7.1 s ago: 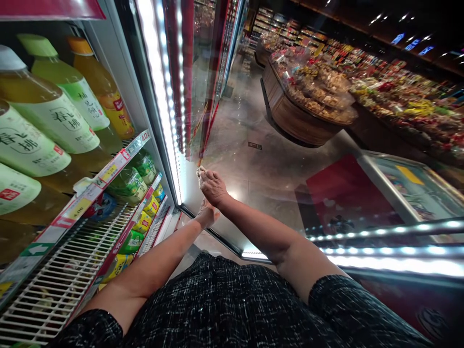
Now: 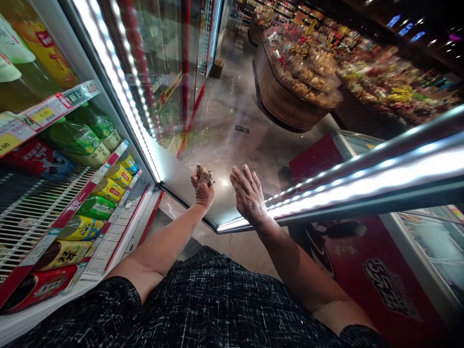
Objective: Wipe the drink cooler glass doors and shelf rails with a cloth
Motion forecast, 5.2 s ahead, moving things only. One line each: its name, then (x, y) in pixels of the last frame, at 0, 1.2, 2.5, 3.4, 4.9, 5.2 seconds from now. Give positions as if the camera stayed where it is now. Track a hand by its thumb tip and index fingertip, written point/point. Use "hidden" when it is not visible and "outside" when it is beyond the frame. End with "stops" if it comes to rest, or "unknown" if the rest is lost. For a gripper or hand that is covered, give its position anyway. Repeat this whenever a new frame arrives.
crumpled patterned cloth: (205, 175) (216, 180) (245, 203) (241, 206) (208, 183) (209, 185)
glass cooler door with LED strips: (243, 116) (248, 123) (244, 135) (249, 137) (232, 124) (230, 123)
left hand: (212, 180)/(204, 165) (223, 186)/(216, 174) (241, 205)/(243, 201) (241, 210)/(241, 207) (213, 186)/(210, 185) (209, 184)/(205, 184)
right hand: (239, 190)/(227, 175) (253, 193)/(246, 176) (261, 197)/(251, 182) (263, 197)/(254, 180) (259, 192)/(254, 177) (255, 191)/(250, 177)

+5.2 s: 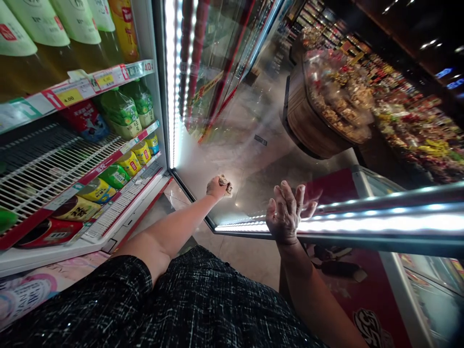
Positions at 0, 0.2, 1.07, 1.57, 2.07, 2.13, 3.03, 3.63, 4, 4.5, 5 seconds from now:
crumpled patterned cloth: (225, 184) (220, 179) (211, 170) (205, 162) (196, 150) (194, 149) (182, 131) (179, 125) (179, 123) (178, 127) (181, 133)
glass cooler door with LED strips: (270, 130) (269, 130) (264, 126) (258, 125) (256, 123) (256, 123) (255, 120) (253, 119) (253, 118) (251, 121) (248, 124)
left hand: (225, 183)/(221, 182) (222, 181)/(220, 181) (214, 176)/(214, 172) (208, 169)/(211, 162) (202, 160)/(203, 153) (201, 158)/(202, 151) (188, 138)/(188, 130) (184, 129)/(184, 123) (182, 125)/(182, 122) (180, 133)/(184, 129) (184, 139)/(185, 136)
right hand: (275, 203)/(274, 187) (273, 202)/(273, 188) (269, 203)/(270, 190) (266, 203)/(270, 188) (267, 203)/(270, 190) (267, 204)/(270, 190) (265, 203)/(269, 189) (263, 204)/(267, 189) (262, 203)/(267, 188) stops

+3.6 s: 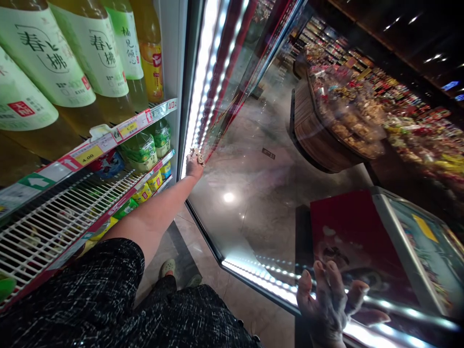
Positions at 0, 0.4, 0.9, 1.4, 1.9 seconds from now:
crumpled patterned cloth: (196, 157) (197, 154) (195, 157) (197, 163) (202, 174)
glass cooler door with LED strips: (286, 162) (287, 163) (284, 164) (281, 168) (283, 172)
left hand: (201, 160)/(201, 154) (199, 156)/(200, 154) (197, 164)/(200, 159) (200, 169)/(202, 166) (208, 177)/(208, 175)
right hand: (305, 271)/(318, 264) (304, 271)/(318, 265) (302, 273)/(314, 265) (300, 273)/(314, 265) (299, 278)/(311, 270)

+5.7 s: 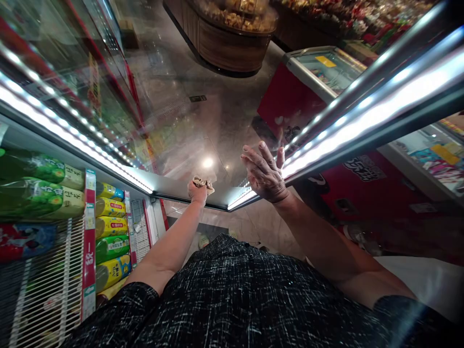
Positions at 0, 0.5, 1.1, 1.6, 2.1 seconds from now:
crumpled patterned cloth: (204, 184) (206, 185) (221, 186) (232, 188) (238, 188)
glass cooler door with LED strips: (207, 92) (217, 94) (225, 94) (228, 96) (228, 98)
left hand: (204, 185)/(199, 183) (207, 186)/(201, 184) (221, 188)/(216, 186) (233, 191)/(227, 188) (240, 193)/(235, 190)
right hand: (252, 169)/(239, 156) (257, 171)/(242, 158) (258, 173)/(242, 161) stops

